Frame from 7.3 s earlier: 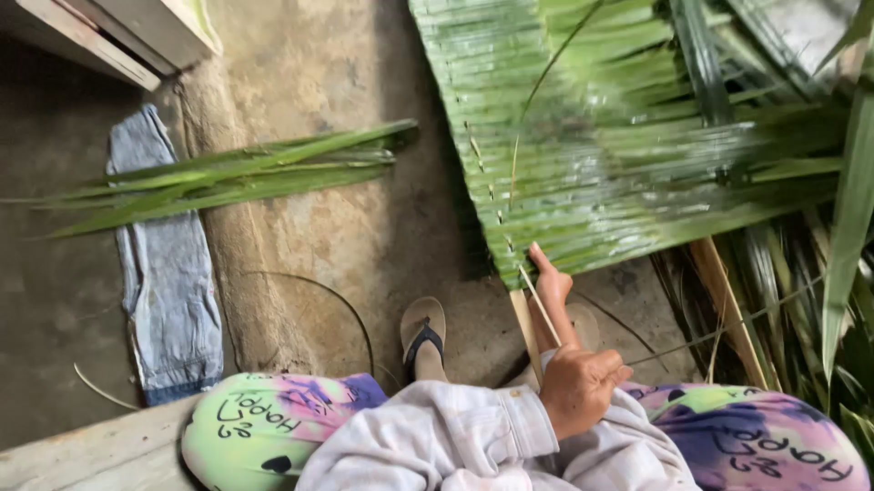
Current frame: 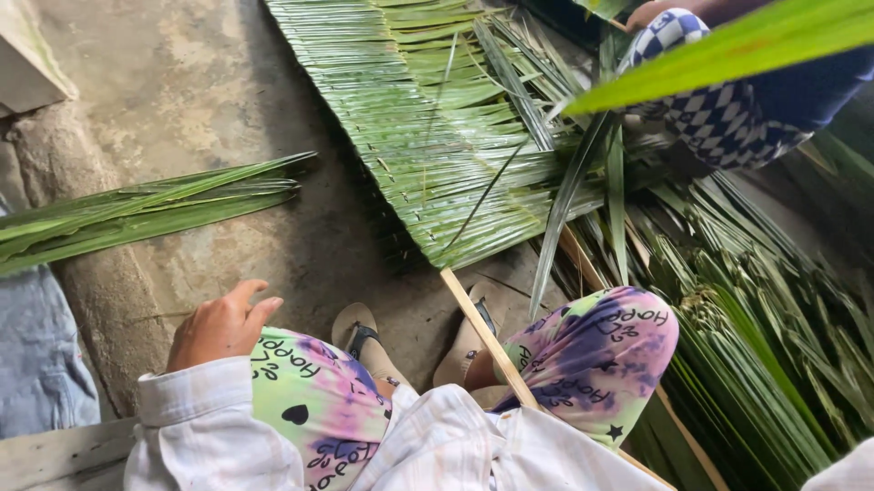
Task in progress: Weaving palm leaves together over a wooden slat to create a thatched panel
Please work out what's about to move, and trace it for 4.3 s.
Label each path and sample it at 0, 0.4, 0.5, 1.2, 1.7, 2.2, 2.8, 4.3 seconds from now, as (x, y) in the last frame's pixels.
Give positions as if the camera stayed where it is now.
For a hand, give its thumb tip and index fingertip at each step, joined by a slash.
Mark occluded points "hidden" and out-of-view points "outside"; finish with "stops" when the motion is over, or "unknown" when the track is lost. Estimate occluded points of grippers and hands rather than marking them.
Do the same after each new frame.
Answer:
long green palm leaves: hidden hidden (681, 11) (370, 272) (406, 291) (430, 296) (446, 273) (446, 279)
left hand: (275, 300)/(266, 288) (260, 289)/(238, 261) (292, 312)/(248, 273) (399, 265)/(404, 245) (415, 288)/(416, 279) (425, 326)/(411, 288) (430, 275)/(421, 254) (431, 291)/(428, 275)

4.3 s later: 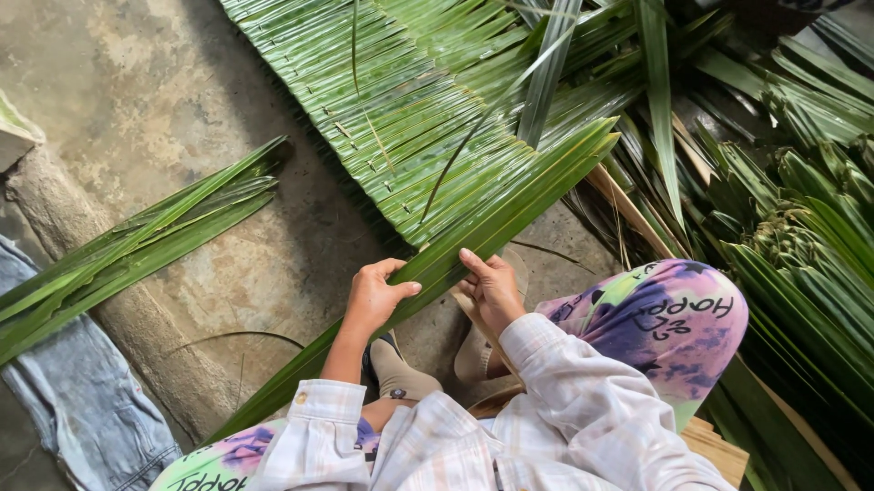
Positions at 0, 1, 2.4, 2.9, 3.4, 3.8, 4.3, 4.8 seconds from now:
right hand: (460, 249)/(460, 252) (466, 252)/(464, 254) (449, 255)/(466, 264) (437, 250)/(457, 263) (453, 252)/(468, 265) stops

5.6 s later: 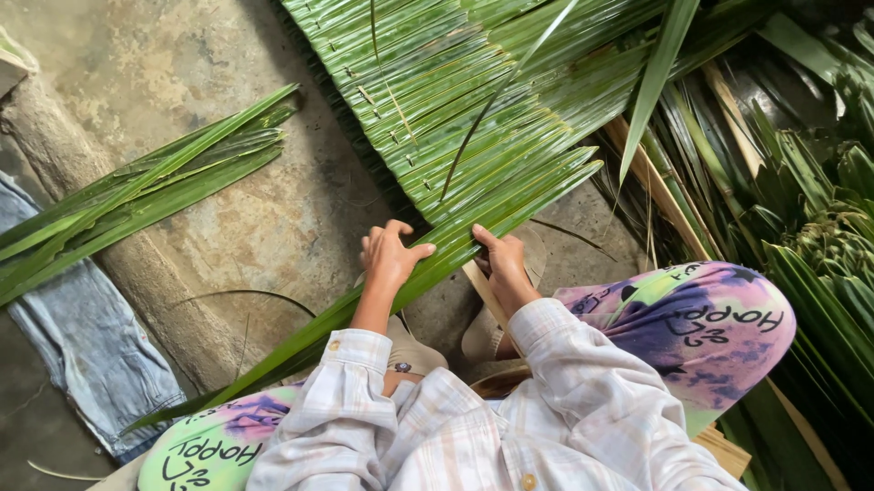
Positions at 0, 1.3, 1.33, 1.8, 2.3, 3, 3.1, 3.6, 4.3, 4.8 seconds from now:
long green palm leaves: (448, 251) (466, 246) (466, 246) (474, 244) (553, 188) (555, 182) (558, 185) (564, 208) (554, 207) (557, 205)
left hand: (431, 248)/(407, 235) (464, 231)/(437, 241) (466, 231)/(441, 240) (475, 230)/(462, 228) (475, 226)/(461, 220) (467, 230)/(454, 227) (467, 222)/(451, 228) (441, 206)/(457, 222) (427, 217)/(426, 228) (444, 209)/(420, 212)
right hand: (470, 220)/(480, 235) (478, 226)/(486, 240) (479, 226)/(487, 241) (484, 231)/(497, 252) (576, 155)/(599, 163) (565, 148)/(578, 144) (572, 154)/(583, 150) (595, 185)/(610, 197) (586, 179)/(605, 189) (587, 178)/(603, 192)

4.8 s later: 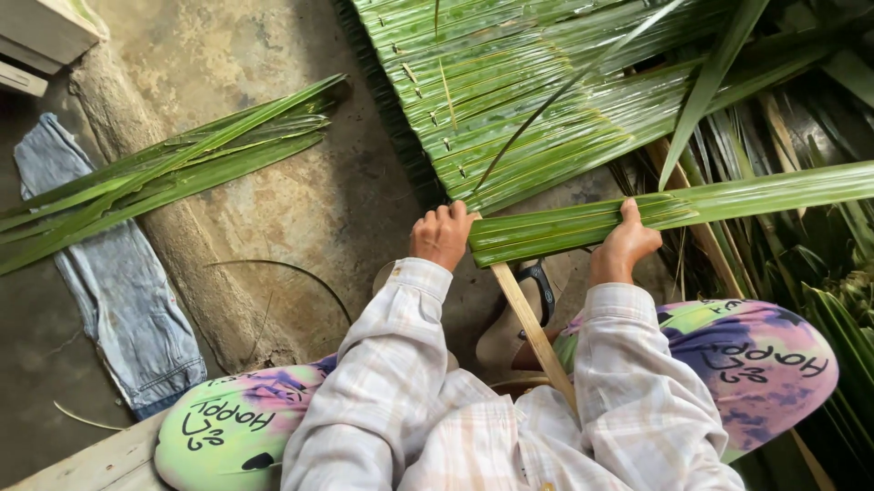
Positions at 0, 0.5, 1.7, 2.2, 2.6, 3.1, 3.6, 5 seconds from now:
long green palm leaves: (594, 222) (591, 238) (577, 208) (581, 194) (580, 202) (576, 214) (570, 198) (572, 204)
left hand: (479, 214)/(455, 214) (473, 244)/(473, 247) (467, 230)/(472, 238) (481, 227)/(478, 225) (462, 224)/(461, 234) (461, 236)/(471, 241) (465, 232)/(476, 236) (461, 223)/(467, 234)
right hand: (627, 199)/(641, 215) (621, 216)/(638, 233) (609, 184)/(625, 199) (625, 164)/(641, 177) (622, 176)/(642, 190) (612, 191)/(631, 206) (611, 178)/(633, 188) (606, 192)/(617, 204)

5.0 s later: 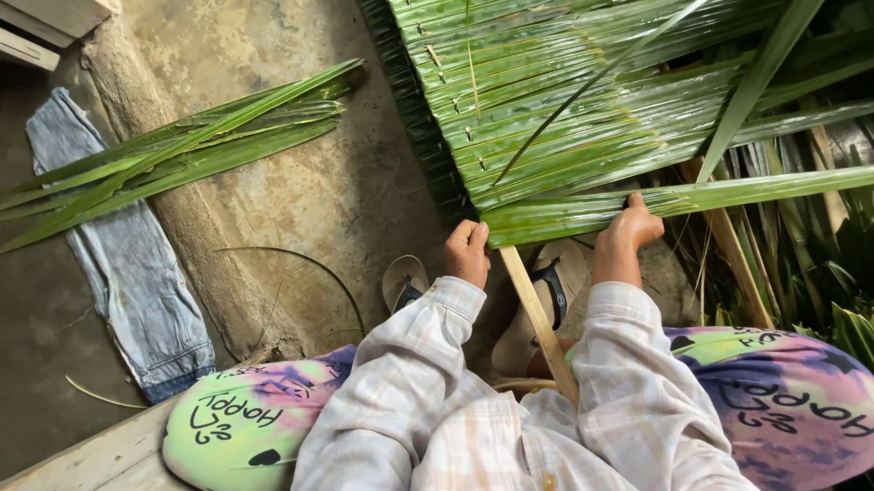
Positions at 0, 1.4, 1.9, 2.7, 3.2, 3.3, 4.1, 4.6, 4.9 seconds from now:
long green palm leaves: (601, 210) (621, 189) (616, 187) (620, 184) (629, 178) (628, 180) (627, 184) (618, 180) (615, 183)
thin stitching strip: (468, 34) (468, 34) (468, 34) (468, 34) (468, 19) (466, 19) (369, 12) (389, 96) (446, 92)
left hand: (483, 225)/(489, 236) (506, 203)/(491, 197) (499, 203)/(468, 191) (498, 202)/(513, 174) (483, 128)/(476, 118) (483, 123)/(476, 111) (451, 89)/(449, 92) (500, 201)/(500, 201) (498, 199)/(498, 199)
right hand: (636, 198)/(647, 210) (582, 178)/(581, 201) (523, 188)/(537, 210) (521, 186)/(534, 207) (527, 184)/(536, 205) (529, 185)/(536, 206) (525, 189)/(533, 204) stops

